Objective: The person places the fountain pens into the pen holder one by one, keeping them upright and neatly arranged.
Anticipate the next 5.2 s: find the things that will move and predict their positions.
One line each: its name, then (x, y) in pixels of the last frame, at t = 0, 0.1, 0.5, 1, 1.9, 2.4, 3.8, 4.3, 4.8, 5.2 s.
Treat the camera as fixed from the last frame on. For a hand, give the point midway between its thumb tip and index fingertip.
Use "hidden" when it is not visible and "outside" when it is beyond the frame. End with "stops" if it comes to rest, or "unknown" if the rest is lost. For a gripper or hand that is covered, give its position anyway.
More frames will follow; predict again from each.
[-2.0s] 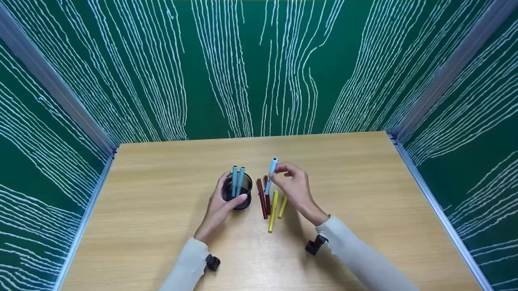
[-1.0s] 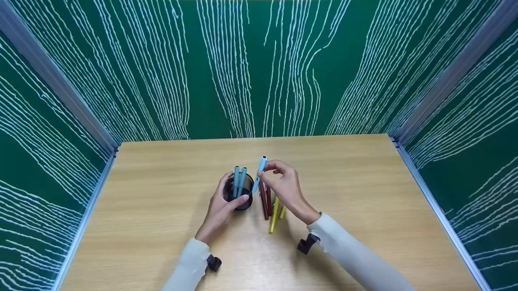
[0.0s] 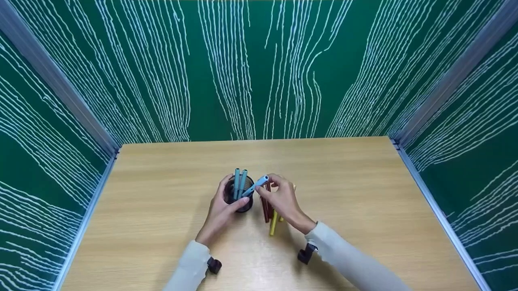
yellow fountain pen: (288, 203) (288, 203) (288, 203) (288, 203) (288, 203) (288, 203) (288, 200) (291, 199) (302, 200) (309, 207)
right hand: (267, 185) (267, 186) (265, 188) (264, 189) (284, 194) (289, 198) (298, 197) (300, 194) (309, 198) (316, 205)

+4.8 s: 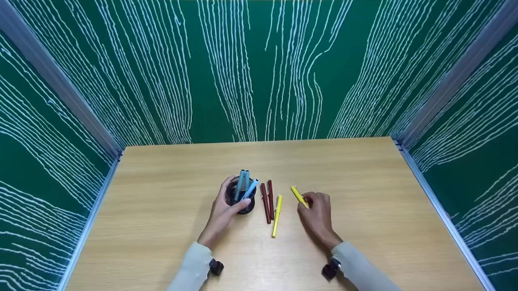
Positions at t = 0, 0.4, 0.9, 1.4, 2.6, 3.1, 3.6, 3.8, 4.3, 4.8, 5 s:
yellow fountain pen: (303, 201) (310, 208) (311, 208) (312, 206) (315, 200) (314, 196) (310, 192) (306, 191) (298, 187) (294, 182) (293, 183)
right hand: (311, 199) (319, 206) (318, 205) (320, 203) (324, 194) (324, 191) (320, 188) (316, 187) (308, 182) (305, 179) (303, 179)

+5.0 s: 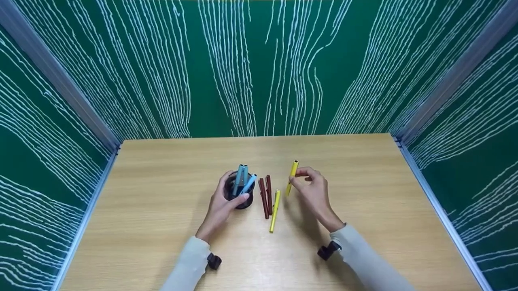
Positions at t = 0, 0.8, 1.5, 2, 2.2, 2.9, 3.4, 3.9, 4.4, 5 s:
yellow fountain pen: (291, 178) (283, 180) (277, 177) (270, 176) (267, 174) (254, 171) (250, 178) (252, 184) stops
right hand: (302, 175) (295, 176) (288, 174) (280, 171) (278, 170) (264, 167) (259, 176) (262, 183) (268, 186) (283, 194)

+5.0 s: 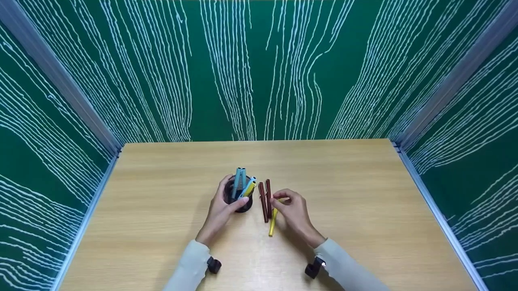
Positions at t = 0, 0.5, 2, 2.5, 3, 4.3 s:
yellow fountain pen: (274, 216) (274, 216) (275, 214) (283, 208) (283, 208) (294, 202)
right hand: (282, 198) (287, 202) (285, 207) (292, 207) (292, 207) (303, 201)

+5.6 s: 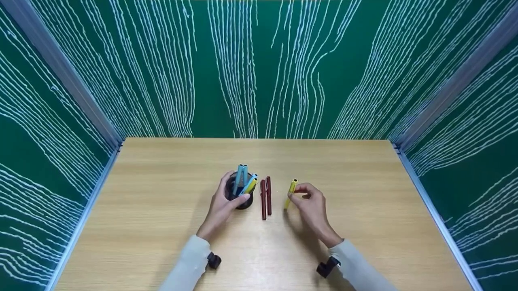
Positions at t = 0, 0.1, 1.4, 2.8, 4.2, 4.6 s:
yellow fountain pen: (290, 195) (290, 195) (275, 179) (261, 170) (250, 180) (239, 180)
right hand: (301, 191) (300, 190) (285, 176) (273, 166) (264, 179) (268, 177)

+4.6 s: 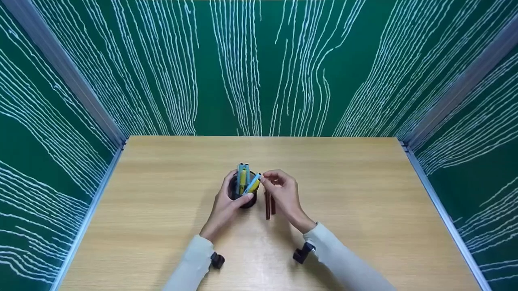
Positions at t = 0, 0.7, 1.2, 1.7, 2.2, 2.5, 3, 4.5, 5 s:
dark red fountain pen: (273, 197) (273, 197) (273, 197) (273, 197) (273, 194) (279, 189) (278, 189) (304, 191) (295, 191)
right hand: (273, 176) (291, 183) (295, 190) (286, 187) (283, 185) (288, 188) (286, 189) (311, 190) (303, 190)

